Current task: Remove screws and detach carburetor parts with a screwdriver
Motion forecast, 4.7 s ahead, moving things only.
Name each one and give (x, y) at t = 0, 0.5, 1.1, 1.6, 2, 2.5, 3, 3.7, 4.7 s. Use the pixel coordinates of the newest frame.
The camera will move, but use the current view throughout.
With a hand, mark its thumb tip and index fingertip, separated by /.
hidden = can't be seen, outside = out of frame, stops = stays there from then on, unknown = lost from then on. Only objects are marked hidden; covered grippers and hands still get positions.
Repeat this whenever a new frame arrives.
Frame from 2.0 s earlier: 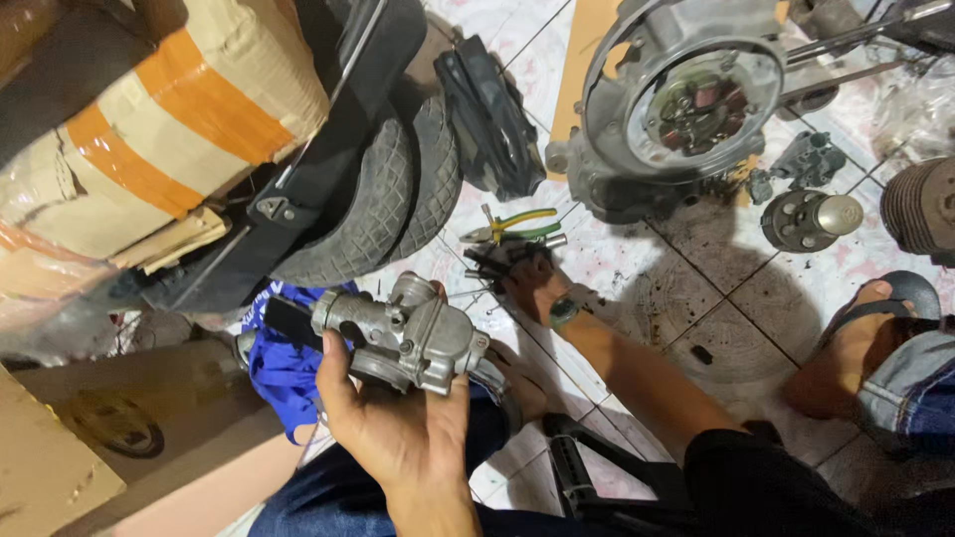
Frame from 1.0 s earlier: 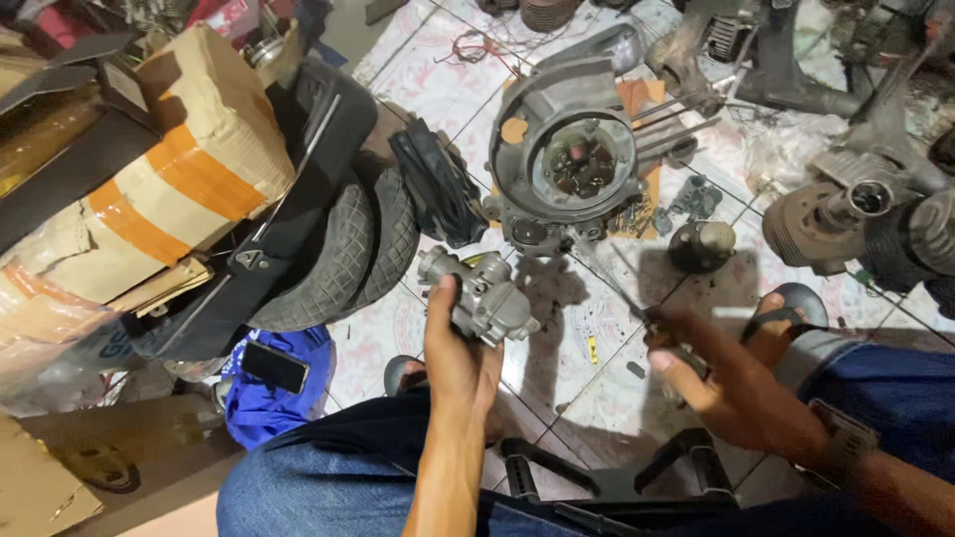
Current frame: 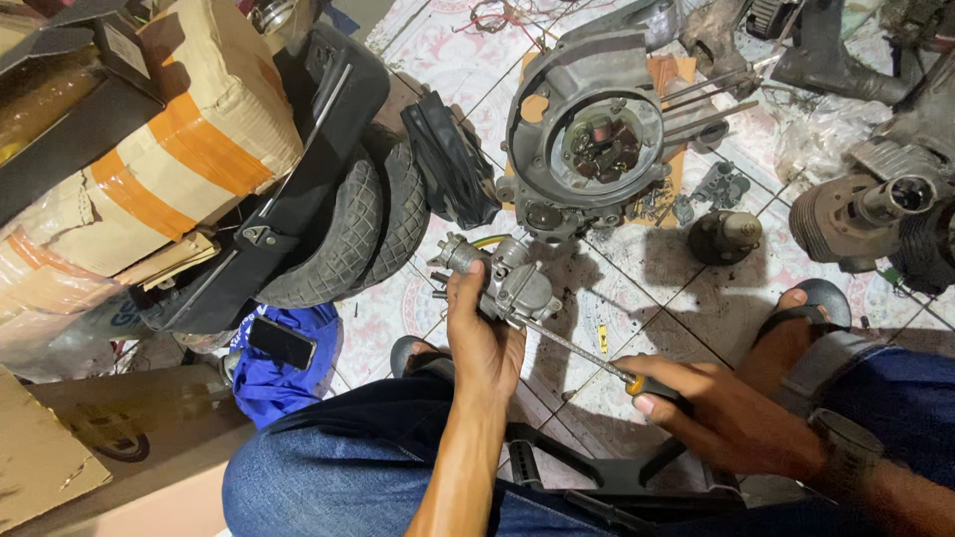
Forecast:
silver metal carburetor: (504, 280) (506, 281) (507, 282) (516, 282) (514, 285) (512, 276) (513, 276) (521, 281) (524, 281)
screwdriver with black and yellow handle: (621, 376) (622, 383) (619, 378) (623, 386) (617, 370) (630, 363) (634, 356) (637, 359) (641, 351)
left hand: (478, 265)/(477, 262) (487, 270)/(481, 258) (490, 270)/(482, 266) (501, 274)/(484, 266) (494, 282)/(477, 276) (483, 271)/(467, 263) (488, 277)/(481, 269) stops
right hand: (640, 405)/(617, 371) (647, 406)/(612, 382) (636, 407)/(615, 369) (629, 416)/(606, 367) (631, 407)/(606, 354) (643, 391)/(628, 337) (649, 387)/(644, 355) (640, 387)/(648, 361) (646, 385)/(647, 336)

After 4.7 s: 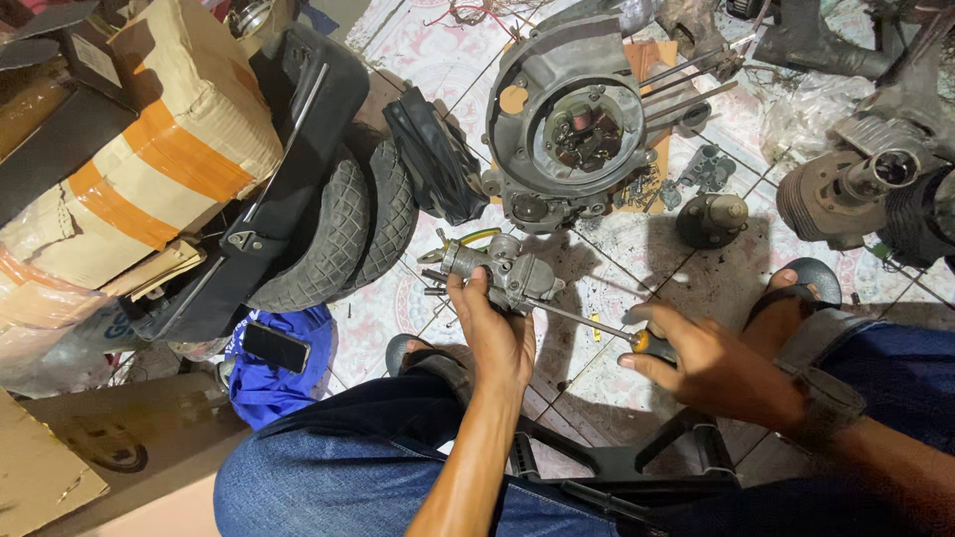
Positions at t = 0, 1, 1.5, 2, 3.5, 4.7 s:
silver metal carburetor: (507, 273) (513, 274) (510, 273) (503, 287) (526, 327) (530, 320)
screwdriver with black and yellow handle: (627, 337) (627, 344) (626, 344) (618, 350) (656, 390) (661, 385)
left hand: (476, 269)/(467, 261) (486, 273)/(470, 261) (485, 271)/(479, 267) (477, 279)/(475, 276) (493, 319)/(495, 318) (502, 316)/(501, 319)
right hand: (633, 371)/(633, 322) (634, 370)/(625, 340) (632, 359)/(622, 348) (629, 357)/(623, 364) (671, 406)/(674, 402) (678, 402)/(678, 396)

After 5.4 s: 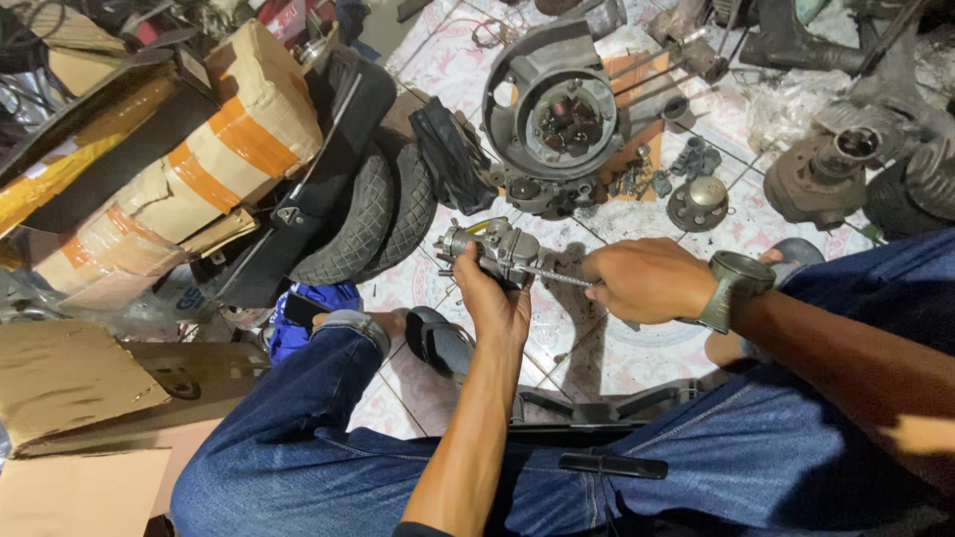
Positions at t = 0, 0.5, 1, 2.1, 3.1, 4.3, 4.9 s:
silver metal carburetor: (498, 251) (502, 249) (499, 249) (515, 247) stops
screwdriver with black and yellow handle: (586, 282) (589, 281) (585, 280) (599, 281) (600, 269) (606, 279) (607, 253)
left hand: (472, 241)/(476, 249) (476, 240)/(481, 246) (471, 241)/(478, 248) (487, 236)/(490, 245) (492, 230)/(506, 237) (503, 226)/(502, 245) (488, 225)/(509, 231)
right hand: (596, 291)/(603, 293) (598, 291)/(607, 293) (596, 287)/(603, 291) (609, 287)/(616, 291) (605, 270)/(616, 273) (601, 282)/(616, 284) (598, 257)/(602, 242)

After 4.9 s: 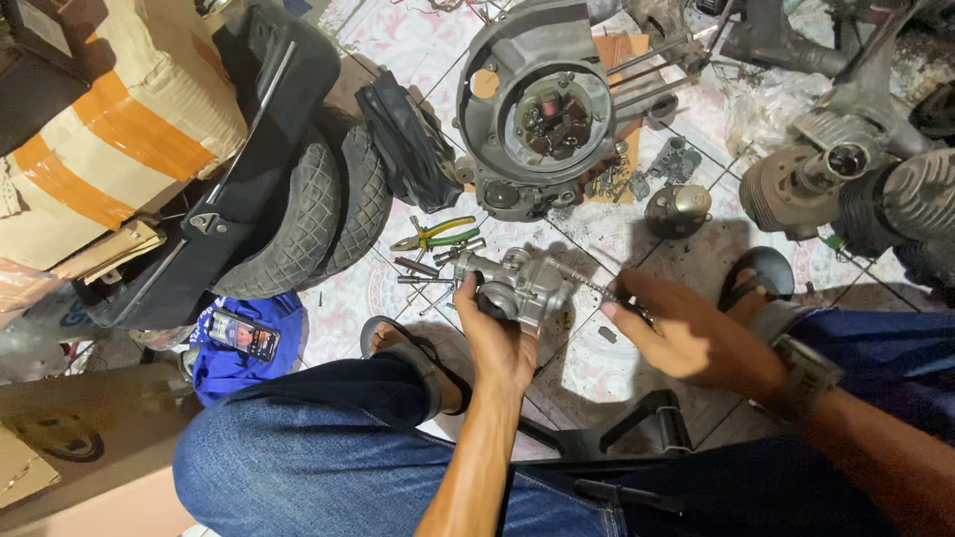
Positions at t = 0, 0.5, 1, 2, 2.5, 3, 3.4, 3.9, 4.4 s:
silver metal carburetor: (516, 288) (533, 296) (534, 304) (533, 305) (535, 308) stops
left hand: (476, 262)/(499, 267) (511, 276)/(516, 273) (518, 280)/(510, 263) (517, 282)/(508, 264) (514, 290)/(512, 270) (518, 287)/(508, 269) (516, 282)/(529, 270) (508, 281)/(525, 287) (504, 280)/(521, 286)
right hand: (610, 307)/(613, 286) (576, 298)/(584, 286) (577, 307)/(589, 287) (579, 311)/(596, 296) (579, 318)/(597, 301) (583, 313)/(598, 297) (581, 321)/(598, 309) (582, 320)/(602, 318) (580, 319)/(599, 318)

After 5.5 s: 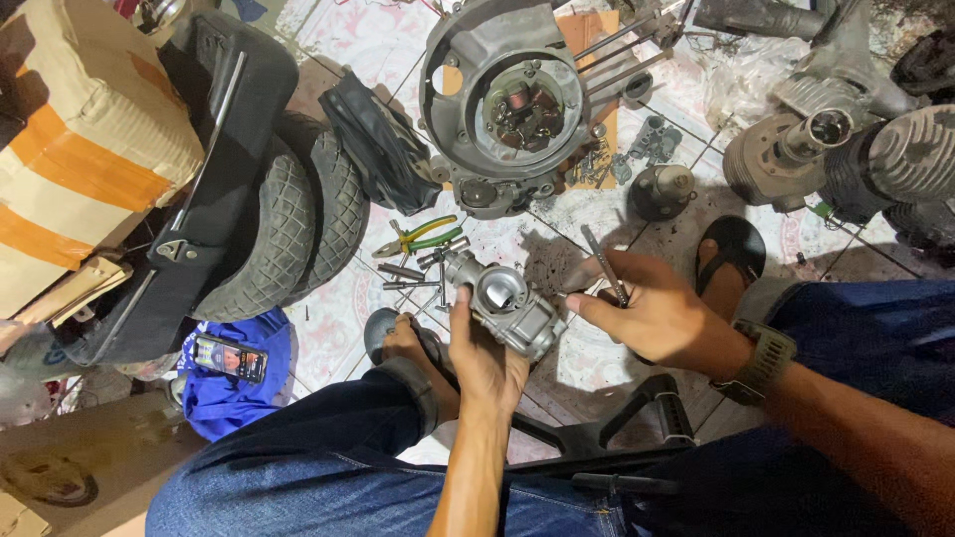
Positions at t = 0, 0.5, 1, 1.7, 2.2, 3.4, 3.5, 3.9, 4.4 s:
silver metal carburetor: (509, 304) (439, 302) (400, 315) (347, 352) (303, 388) (304, 382) (310, 374) (326, 380) (322, 384)
screwdriver with black and yellow handle: (619, 291) (657, 238) (667, 220) (767, 221) (747, 309) (652, 304) (657, 303) (629, 310) (677, 321)
small metal screw: (564, 298) (605, 226) (614, 208) (686, 186) (655, 257) (568, 266) (573, 265) (552, 275) (596, 276)
left hand: (462, 292)/(492, 278) (394, 293)/(431, 277) (348, 305)/(383, 287) (277, 353)/(329, 317) (225, 394)/(280, 355) (237, 382)/(280, 349) (243, 377)/(287, 341) (257, 377)/(305, 342) (253, 385)/(296, 347)
right hand: (575, 299)/(577, 281) (619, 227)/(611, 216) (612, 216)/(620, 215) (697, 191)/(699, 194) (668, 263)/(673, 263) (574, 274)/(571, 265) (584, 274)/(584, 269) (557, 285)/(560, 273) (601, 287)/(606, 271)

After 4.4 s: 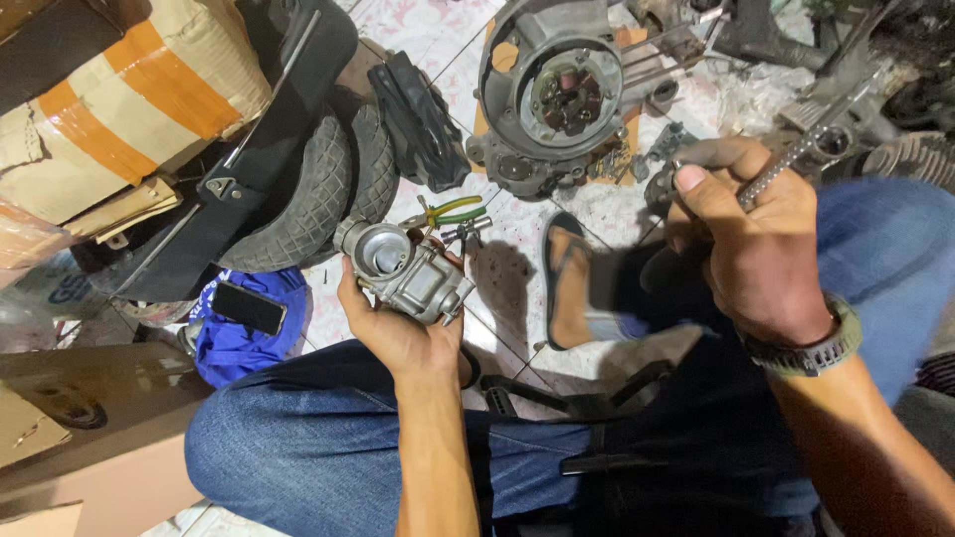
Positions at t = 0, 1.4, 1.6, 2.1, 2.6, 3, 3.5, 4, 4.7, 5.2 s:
silver metal carburetor: (404, 270) (384, 275) (389, 266) (410, 255) (415, 250) (416, 255) (427, 249) (453, 245) (500, 233) (495, 226)
screwdriver with black and yellow handle: (746, 198) (768, 207) (835, 216) (903, 208) (907, 215) (778, 199) (587, 247) (599, 236) (640, 245) (625, 274)
small metal screw: (677, 166) (692, 173) (760, 170) (845, 146) (839, 155) (718, 161) hidden hidden hidden hidden
left hand: (347, 260)/(385, 234) (326, 268)/(365, 242) (333, 262)/(372, 235) (353, 246)/(397, 222) (360, 240)/(404, 218) (361, 242)/(401, 220) (383, 233)/(410, 222) (414, 230)/(440, 225) (463, 220)/(478, 212) (466, 209)/(476, 206)
right hand: (684, 171)/(685, 163) (698, 186)/(701, 176) (768, 179)/(766, 179) (855, 156)/(854, 141) (852, 160)/(856, 174) (721, 177)/(723, 168) (582, 260)/(584, 253) (595, 252)/(600, 252) (647, 273)/(617, 238) (631, 286)/(601, 280)

